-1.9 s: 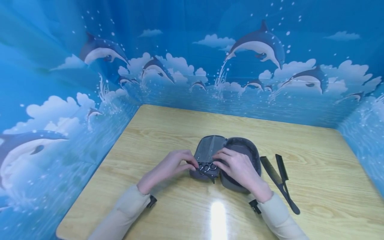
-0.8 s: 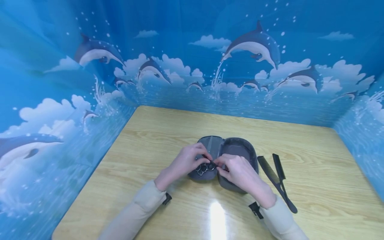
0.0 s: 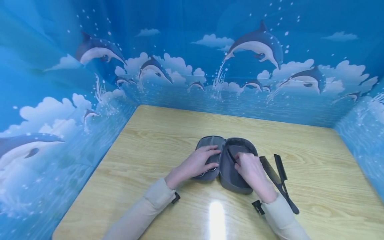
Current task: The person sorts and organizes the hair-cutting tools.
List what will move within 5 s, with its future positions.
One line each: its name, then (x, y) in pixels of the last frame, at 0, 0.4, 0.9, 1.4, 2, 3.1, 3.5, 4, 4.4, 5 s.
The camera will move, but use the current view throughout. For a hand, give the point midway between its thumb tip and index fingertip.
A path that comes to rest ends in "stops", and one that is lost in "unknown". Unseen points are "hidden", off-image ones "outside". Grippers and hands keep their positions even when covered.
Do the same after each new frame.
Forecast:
black hair clip: (232, 158) (228, 165) (227, 171) stops
thin black tail comb: (281, 173) (281, 173) (281, 173) (281, 173) hidden (281, 170) (282, 163) (264, 153) (244, 155) (239, 158)
right hand: (236, 162) (229, 166) (224, 166) (225, 165) (269, 157) (280, 162) (284, 153) (269, 138) (250, 142) (247, 145)

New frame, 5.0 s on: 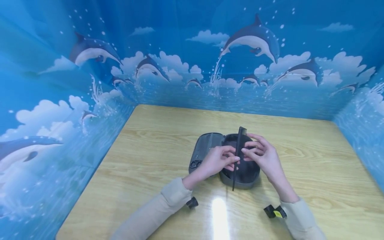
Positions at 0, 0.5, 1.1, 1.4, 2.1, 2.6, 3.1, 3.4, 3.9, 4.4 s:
thin black tail comb: (238, 155) (238, 158) stops
large black handled comb: (262, 157) (262, 157) (262, 157) (262, 157) (262, 157) (262, 157) (262, 157) (262, 157) (275, 176) (276, 177)
left hand: (240, 157) (238, 157) (242, 159) (242, 158) (241, 158) (239, 163) (239, 164) (240, 158) (231, 147) (221, 146)
right hand: (245, 141) (256, 150) (255, 158) (255, 160) (252, 165) (252, 165) (257, 156) (270, 157) (271, 168) (271, 168)

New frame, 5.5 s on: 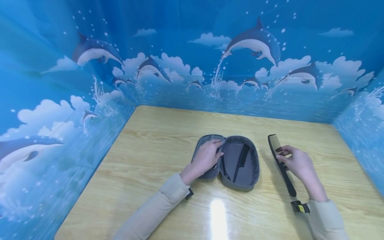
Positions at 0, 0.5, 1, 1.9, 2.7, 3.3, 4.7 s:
large black handled comb: (282, 165) (263, 150) (242, 155) (232, 158) (239, 163) stops
left hand: (223, 147) (241, 148) (241, 152) (232, 148) (238, 157) (239, 156) (239, 165)
right hand: (277, 153) (263, 140) (244, 147) (258, 149) (255, 155) (251, 161) (238, 190)

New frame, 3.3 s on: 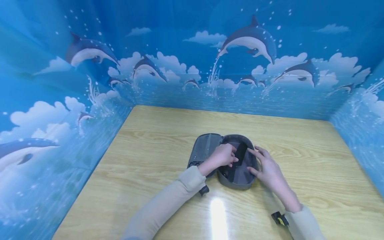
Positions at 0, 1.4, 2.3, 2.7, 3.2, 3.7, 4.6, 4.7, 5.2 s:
gray zippered case: (223, 161) (222, 160) (223, 160) (223, 160) (222, 161) (221, 161) (215, 158) (214, 157) (214, 153)
left hand: (237, 155) (237, 163) (236, 159) (235, 145) (193, 144) (191, 155) (188, 141) stops
right hand: (248, 160) (235, 189) (236, 188) (241, 173) (253, 159) (252, 159) (246, 161) (244, 162) (240, 164)

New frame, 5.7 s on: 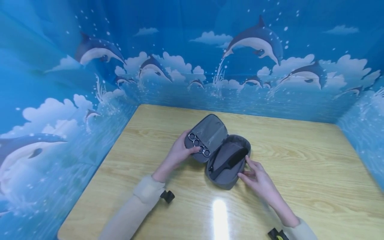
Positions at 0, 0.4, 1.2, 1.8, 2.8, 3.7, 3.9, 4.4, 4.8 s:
gray zippered case: (218, 152) (225, 153) (230, 159) (231, 159) (230, 158) (223, 155) stops
left hand: (196, 139) (208, 141) (228, 166) (229, 175) (226, 170) (204, 150) (203, 150) (227, 157) (243, 159)
right hand: (243, 165) (243, 166) (246, 167) (254, 151) (243, 138) (248, 152) (248, 155) (251, 140) (243, 143)

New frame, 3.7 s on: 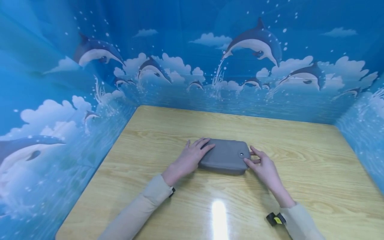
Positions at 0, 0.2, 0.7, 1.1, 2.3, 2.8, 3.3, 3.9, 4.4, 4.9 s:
left hand: (203, 151) (202, 151) (226, 159) (243, 160) (242, 159) unknown
right hand: (247, 153) (247, 156) (250, 141) (243, 144) (247, 145) (251, 150) (253, 158) (252, 170) (247, 176) (245, 177)

